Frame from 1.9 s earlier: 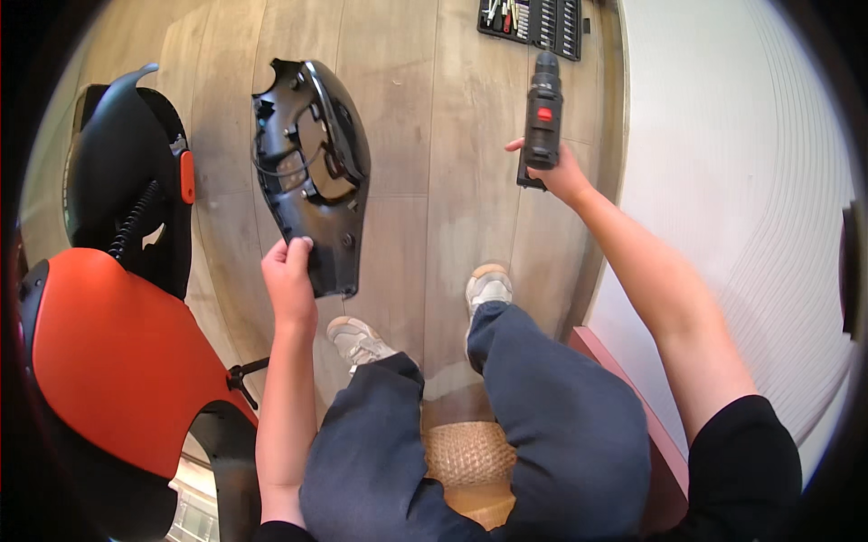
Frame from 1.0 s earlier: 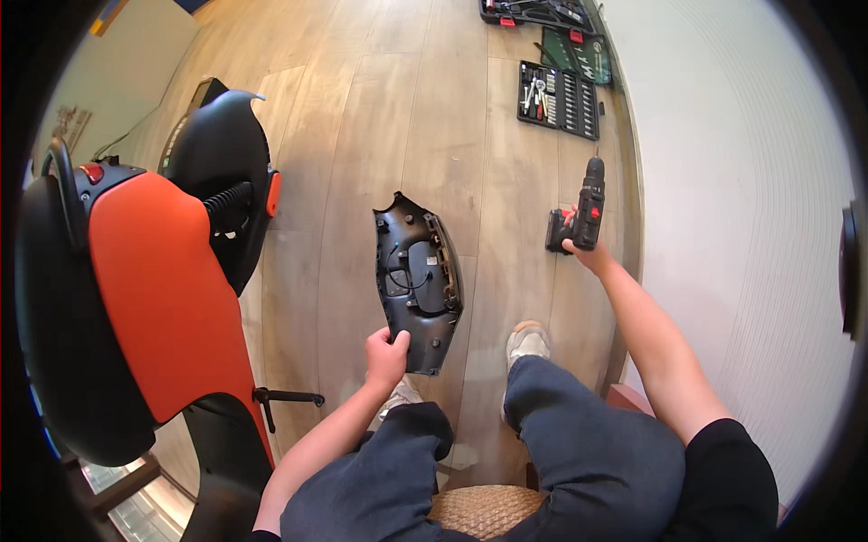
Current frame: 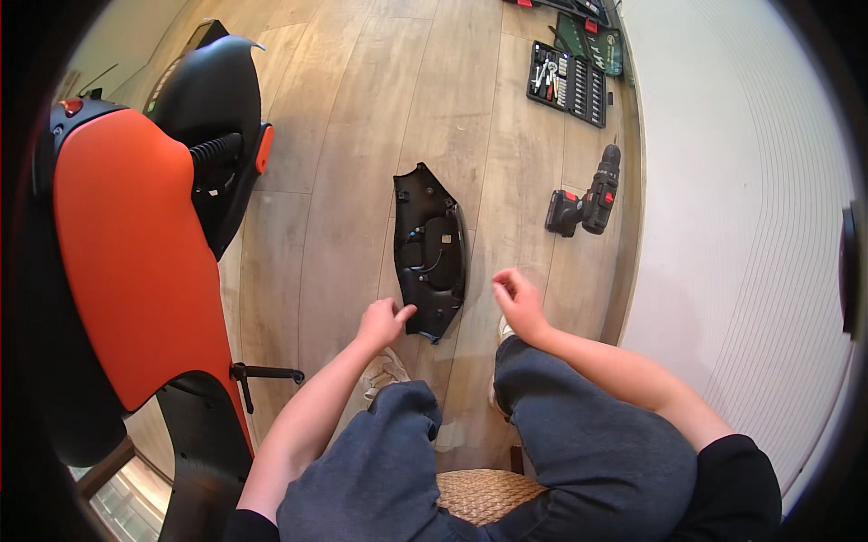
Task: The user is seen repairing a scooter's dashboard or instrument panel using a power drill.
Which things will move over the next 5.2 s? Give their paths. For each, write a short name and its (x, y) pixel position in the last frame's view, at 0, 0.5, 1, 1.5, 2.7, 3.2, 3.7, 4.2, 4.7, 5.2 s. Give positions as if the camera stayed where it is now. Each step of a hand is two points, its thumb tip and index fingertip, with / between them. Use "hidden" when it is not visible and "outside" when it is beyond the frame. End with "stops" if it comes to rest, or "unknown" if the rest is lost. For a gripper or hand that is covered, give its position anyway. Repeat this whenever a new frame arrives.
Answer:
black plastic scooter dashboard panel: (430, 249) (432, 248) (432, 248) (429, 250) (416, 246) (413, 244) (382, 348) (458, 382) (446, 428) (421, 417)
black cordless power drill: (594, 198) (594, 198) (594, 198) (594, 198) (589, 195) (617, 172) outside (650, 462) (692, 364) (738, 386)
left hand: (412, 306)/(396, 312) (450, 352)/(462, 341) (460, 378)/(472, 363) (412, 314)/(398, 299) (394, 337)/(403, 298) (347, 322)/(365, 274) (313, 422)/(310, 351) (367, 397)/(393, 343) (273, 362)/(302, 345) (168, 342)/(200, 329)
right hand: (496, 290)/(495, 282) (437, 309)/(423, 325) (436, 332)/(428, 348) (511, 236)/(508, 231) (550, 217)/(569, 210) (586, 183)/(588, 175) (606, 488)/(610, 465) (590, 418)/(592, 398) (606, 353)/(629, 311) (642, 379)/(661, 299)

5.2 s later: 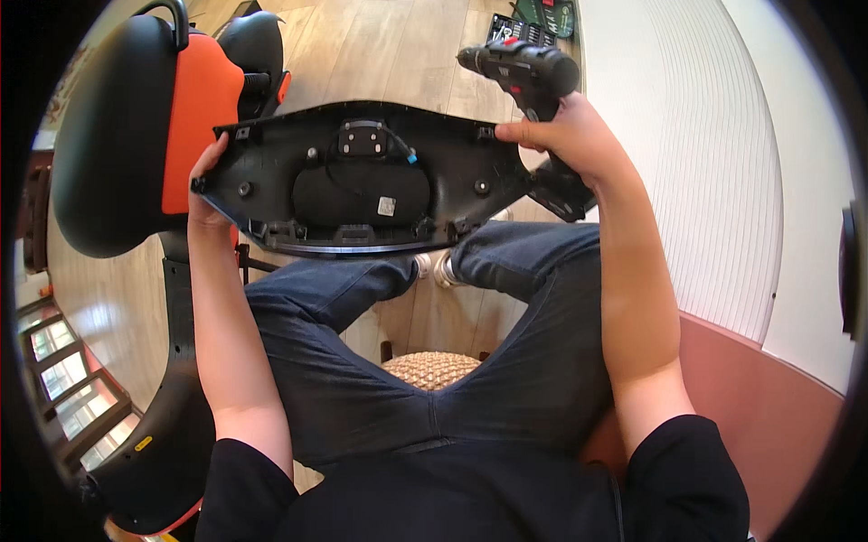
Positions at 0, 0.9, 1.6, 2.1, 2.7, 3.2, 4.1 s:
black plastic scooter dashboard panel: (364, 179) (330, 141) (356, 118) (377, 187) (378, 192) stops
black cordless power drill: (533, 88) (555, 85) (558, 104) (502, 149) (486, 162) (487, 161) (491, 153)
left hand: (224, 138)/(247, 131) (162, 161)/(215, 115) (291, 158)/(305, 121) (355, 175)/(351, 149) (354, 178)/(361, 149) (352, 179)/(360, 148) (345, 175)/(354, 147)
right hand: (499, 135)/(516, 105) (514, 125)/(527, 109) (506, 130)/(522, 115) (474, 166)/(480, 158) (458, 182)/(464, 181) (457, 183)/(464, 182) (460, 177)/(461, 175)

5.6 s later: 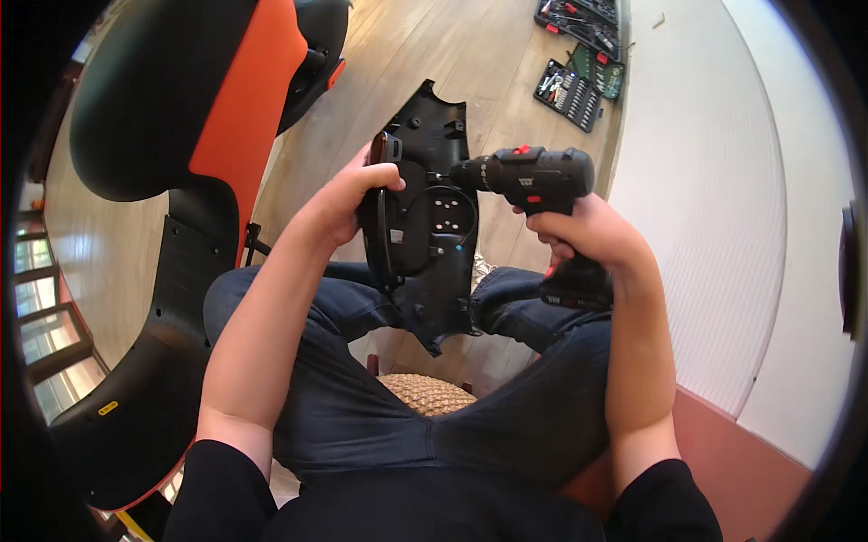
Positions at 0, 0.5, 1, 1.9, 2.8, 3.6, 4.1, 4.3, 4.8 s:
black plastic scooter dashboard panel: (422, 217) (415, 232) (418, 220) (413, 213) (413, 214) (412, 208) (412, 195) stops
black cordless power drill: (540, 192) (546, 214) (529, 231) (525, 226) (530, 222) (531, 211) (524, 198) (521, 198) (516, 208)
left hand: (404, 180)/(414, 150) (405, 192)/(415, 148) (398, 204)/(414, 163) (394, 193)/(411, 153) (393, 194)/(409, 153) (395, 194)/(404, 150) (396, 189)/(397, 141) stops
right hand: (534, 225)/(527, 214) (538, 256)/(528, 236) (537, 260)/(526, 229) (533, 255)/(532, 240) (534, 258)/(535, 246) (514, 248)/(502, 233) (500, 213)/(496, 224) (501, 212)/(490, 224) (488, 237)/(481, 234)

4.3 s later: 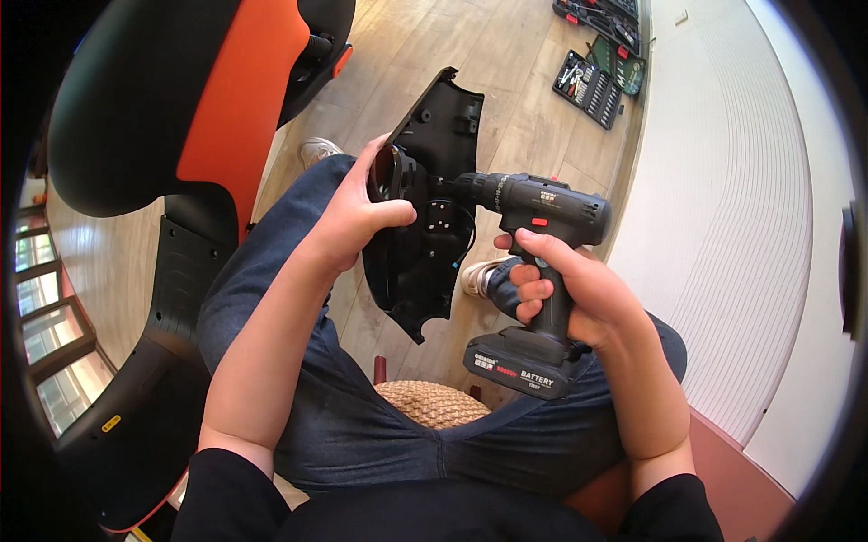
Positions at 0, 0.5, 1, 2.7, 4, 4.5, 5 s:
black plastic scooter dashboard panel: (422, 207) (421, 205) (421, 205) (420, 205) (498, 265) (520, 287) (519, 289)
black cordless power drill: (548, 220) (540, 229) (539, 230) hidden (686, 181) (661, 185) (648, 181)
left hand: (411, 212)/(410, 142) (410, 208)/(407, 139) (409, 209)/(407, 138) (408, 206)/(405, 138) (449, 276)/(480, 215) (446, 322)/(482, 264) (443, 326)/(477, 276)
right hand: (525, 236)/(511, 245) (509, 262)/(500, 256) (507, 263)/(501, 256) unknown

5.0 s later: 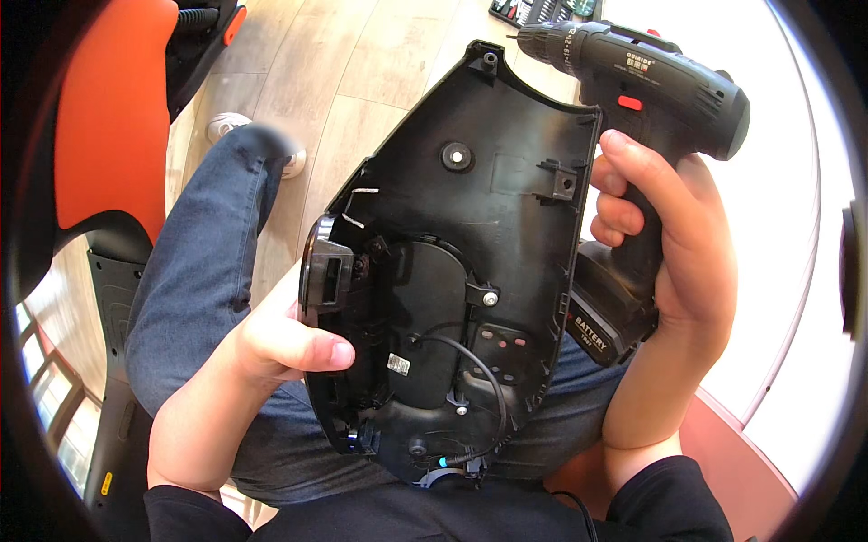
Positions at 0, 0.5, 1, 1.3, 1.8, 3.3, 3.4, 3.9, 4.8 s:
black plastic scooter dashboard panel: (454, 278) (361, 288) (387, 438) (360, 475) (297, 486) (261, 454) (258, 452) (354, 129) (360, 167)
black cordless power drill: (647, 108) (681, 129) (628, 440) (558, 477) (547, 530) (480, 507) (483, 503) (524, 49) (452, 138)
left hand: (342, 362)/(399, 257) (313, 305)/(310, 192) (321, 493)/(342, 419) (278, 510)/(320, 422) (262, 522)/(278, 465) (251, 494)/(251, 458) (244, 487)/(245, 442) (276, 55)/(306, 69) (314, 148)/(343, 151)
right hand: (617, 134)/(609, 139) (659, 148)/(618, 147) (589, 494)/(559, 421) (516, 524)/(490, 459) outside/(515, 522) outside/(458, 499) outside/(462, 494) (516, 98)/(510, 106) (453, 160)/(441, 159)

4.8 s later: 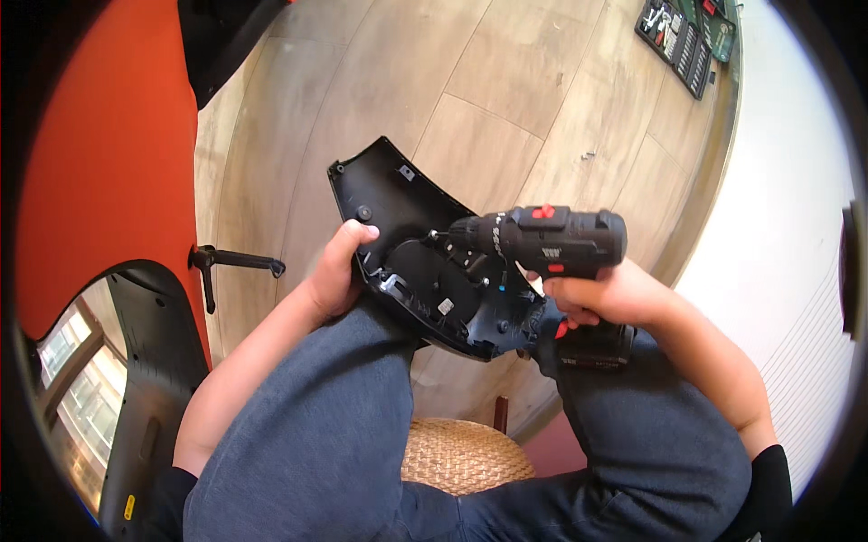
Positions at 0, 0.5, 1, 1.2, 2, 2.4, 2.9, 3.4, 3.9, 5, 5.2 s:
black cordless power drill: (559, 255) (544, 251) (544, 272) (557, 258) (545, 243) (543, 219) stops
left hand: (372, 225)/(411, 223) (372, 240)/(411, 230) (401, 258)/(418, 246) (377, 225)/(413, 233) (393, 198)/(419, 207) (389, 200)/(415, 209) (391, 201)/(414, 210) (394, 201)/(417, 211) stops
right hand: (553, 290)/(537, 279) (538, 295)/(537, 289) (540, 311)/(537, 304) (549, 296)/(544, 298) (533, 277)/(538, 286) (540, 256)/(529, 258) (541, 254)/(538, 257) stops

